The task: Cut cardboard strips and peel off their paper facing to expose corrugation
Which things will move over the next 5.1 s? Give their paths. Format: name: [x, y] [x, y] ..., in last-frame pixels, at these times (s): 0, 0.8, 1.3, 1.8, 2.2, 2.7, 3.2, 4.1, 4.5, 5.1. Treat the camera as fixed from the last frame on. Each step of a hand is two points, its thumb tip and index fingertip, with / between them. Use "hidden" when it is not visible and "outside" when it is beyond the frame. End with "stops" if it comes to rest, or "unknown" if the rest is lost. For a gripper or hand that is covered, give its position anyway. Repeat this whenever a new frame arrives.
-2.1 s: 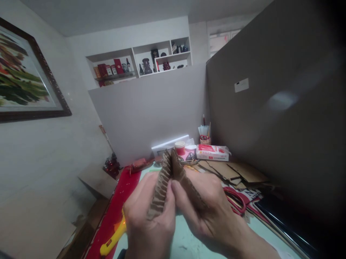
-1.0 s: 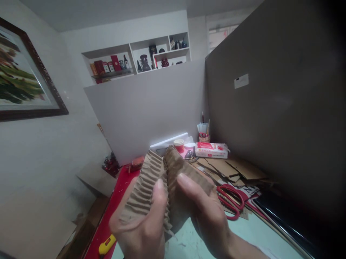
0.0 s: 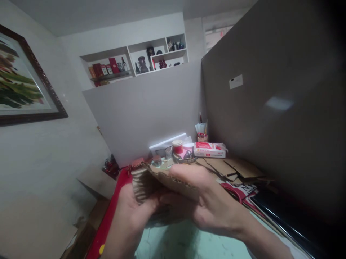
corrugated cardboard piece: [162, 189] [172, 196] [168, 196] [166, 195] [166, 193] [164, 179] [164, 173] [168, 185] [167, 180] [164, 189]
left hand: [174, 190]/[172, 190] [176, 189]/[170, 173] [178, 192]/[175, 184] [165, 176]/[164, 164] [164, 177]/[165, 174] [165, 186]/[170, 192] [165, 192]/[170, 208] [170, 180]/[179, 189] [165, 184]/[173, 186] [160, 184]/[172, 192]
right hand: [163, 196]/[180, 201] [173, 179]/[182, 199] [178, 201]/[186, 210] [167, 182]/[162, 194] [169, 179]/[159, 186] [171, 191]/[176, 199] [171, 196]/[177, 208] [175, 182]/[192, 202] [172, 188]/[175, 206] [175, 185]/[192, 207]

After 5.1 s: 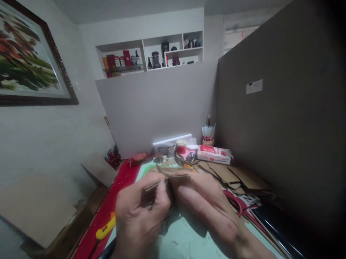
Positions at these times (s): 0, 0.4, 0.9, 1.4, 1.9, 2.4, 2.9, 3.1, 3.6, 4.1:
corrugated cardboard piece: [169, 187] [174, 201] [170, 185] [176, 202] [177, 204] [178, 197] [176, 200] [168, 186] [162, 184] [178, 163]
left hand: [164, 181]/[176, 191] [165, 171]/[171, 178] [174, 171]/[172, 182] [177, 180]/[174, 189] [170, 173]/[171, 182] [166, 166]/[167, 169] [162, 165]/[166, 173] [163, 166]/[161, 174] [145, 161]/[147, 160] [179, 188]/[168, 170]
right hand: [180, 185]/[196, 210] [182, 176]/[185, 220] [179, 181]/[194, 204] [182, 174]/[202, 207] [192, 166]/[192, 198] [194, 157]/[186, 175] unknown

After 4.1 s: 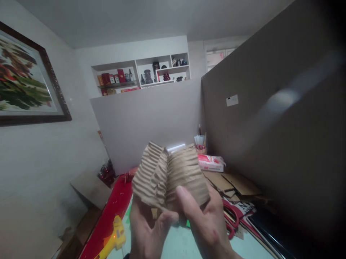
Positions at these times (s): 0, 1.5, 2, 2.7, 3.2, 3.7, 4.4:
corrugated cardboard piece: [168, 176] [166, 185] [166, 188] [188, 188] [183, 240] [191, 255] outside
left hand: [169, 200]/[161, 184] [161, 195]/[160, 185] [158, 201]/[152, 186] [191, 214]/[187, 188] outside/[190, 253] outside outside
right hand: [178, 183]/[181, 199] [175, 197]/[171, 181] [178, 180]/[171, 169] [205, 199]/[200, 190] outside outside outside

